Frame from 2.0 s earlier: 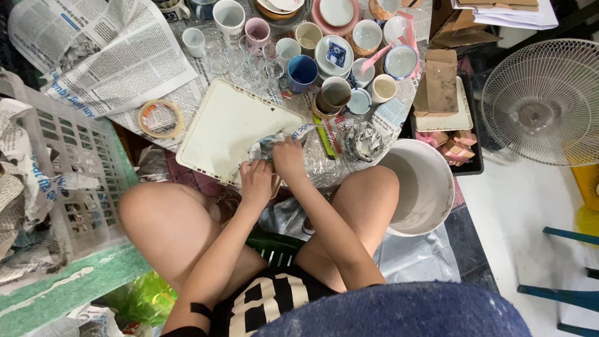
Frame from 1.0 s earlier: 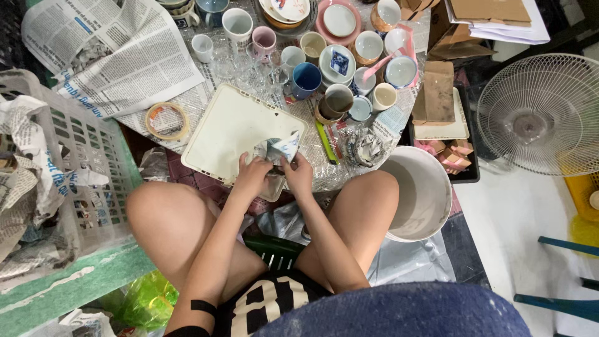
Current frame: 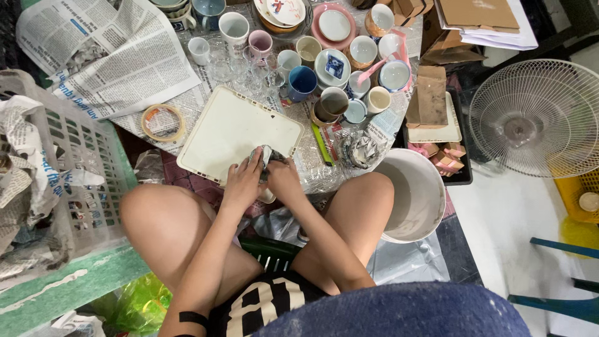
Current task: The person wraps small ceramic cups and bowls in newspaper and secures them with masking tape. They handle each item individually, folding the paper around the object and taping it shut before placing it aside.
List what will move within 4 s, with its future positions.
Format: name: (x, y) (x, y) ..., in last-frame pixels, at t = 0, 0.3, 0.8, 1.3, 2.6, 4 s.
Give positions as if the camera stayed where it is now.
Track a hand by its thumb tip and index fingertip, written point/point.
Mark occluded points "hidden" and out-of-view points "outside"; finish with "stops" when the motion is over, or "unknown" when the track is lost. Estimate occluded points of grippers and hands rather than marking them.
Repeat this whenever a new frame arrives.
newspaper-wrapped cup: (265, 161) (267, 165) (265, 165) (274, 161) (271, 160) (268, 146)
left hand: (265, 186)/(260, 160) (268, 188)/(262, 173) (270, 189)/(252, 151) (284, 183)/(273, 153) (274, 186)/(267, 161) (216, 141)/(200, 122)
right hand: (273, 174)/(270, 169) (271, 151)/(272, 138) (272, 157)/(275, 150) (279, 158)/(280, 144) (284, 181)/(282, 174) (289, 161)/(291, 144)

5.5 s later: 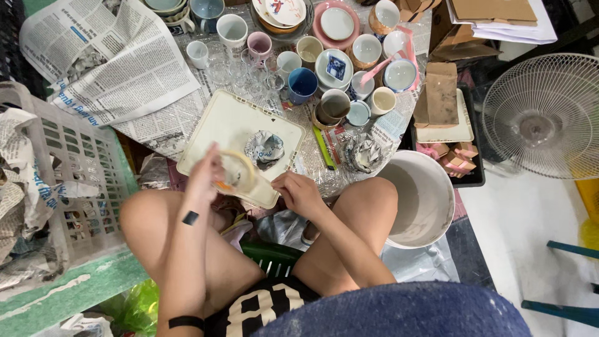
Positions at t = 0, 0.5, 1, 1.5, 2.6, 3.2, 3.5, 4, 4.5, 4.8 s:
masking tape roll: (233, 172) (221, 169) (233, 176) (234, 175) (240, 176) (246, 171) (243, 166) (240, 164) (236, 161) (235, 162)
left hand: (215, 146)/(217, 160) (207, 159)/(201, 156) (223, 172)/(211, 166) (270, 178)/(268, 175) (274, 179)/(272, 176) (249, 157)/(250, 158) (243, 157)/(240, 157) (247, 158)/(231, 148) stops
right hand: (277, 189)/(277, 186) (279, 178)/(285, 176) (277, 180)/(281, 176) (285, 173)/(289, 169) (279, 180)/(281, 175) (280, 180)/(279, 176) (305, 158)/(306, 151) (303, 142)/(305, 139) (301, 142)/(307, 140) (303, 143)/(316, 139)

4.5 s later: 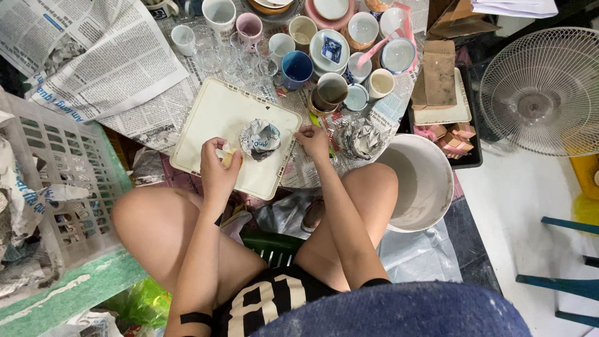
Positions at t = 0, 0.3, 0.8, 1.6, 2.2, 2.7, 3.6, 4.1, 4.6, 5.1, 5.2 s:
masking tape roll: (228, 157) (227, 158) (248, 166) (257, 174) (262, 172) (257, 180) (250, 172) (261, 180) (268, 182) stops
yellow-green utility knife: (319, 129) (319, 129) (319, 129) (319, 129) (319, 129) (319, 129) (314, 135) (307, 162) (289, 182) (297, 181) (298, 180)
left hand: (238, 152)/(222, 143) (237, 153)/(222, 144) (250, 164)/(252, 150) (264, 177)/(266, 159) (270, 173)/(262, 146) (266, 167)/(263, 160) (253, 159)/(250, 153) (258, 167)/(263, 162) (266, 177)/(271, 165) stops
right hand: (296, 134)/(302, 132) (298, 135)/(311, 131) (280, 165)/(281, 158) (270, 167)/(270, 166) (277, 165)/(280, 164) (279, 163)/(281, 163) (314, 149)/(316, 144) (312, 169)/(313, 163) (301, 187)/(298, 176) (305, 185)/(307, 180) (307, 184)/(309, 180)

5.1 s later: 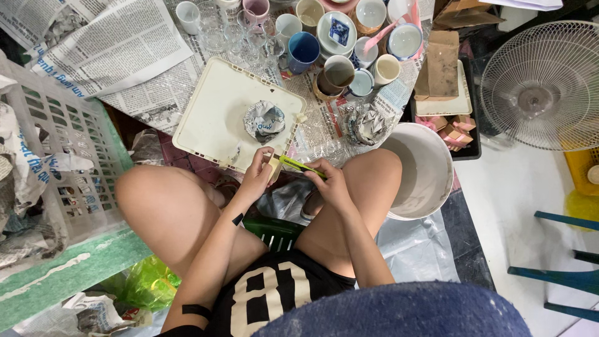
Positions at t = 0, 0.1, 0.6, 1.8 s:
yellow-green utility knife: (300, 166) (302, 165) (306, 158) (318, 147)
right hand: (306, 172)/(309, 167) (308, 172)/(311, 168) (317, 171)/(309, 157) (322, 160)/(310, 160)

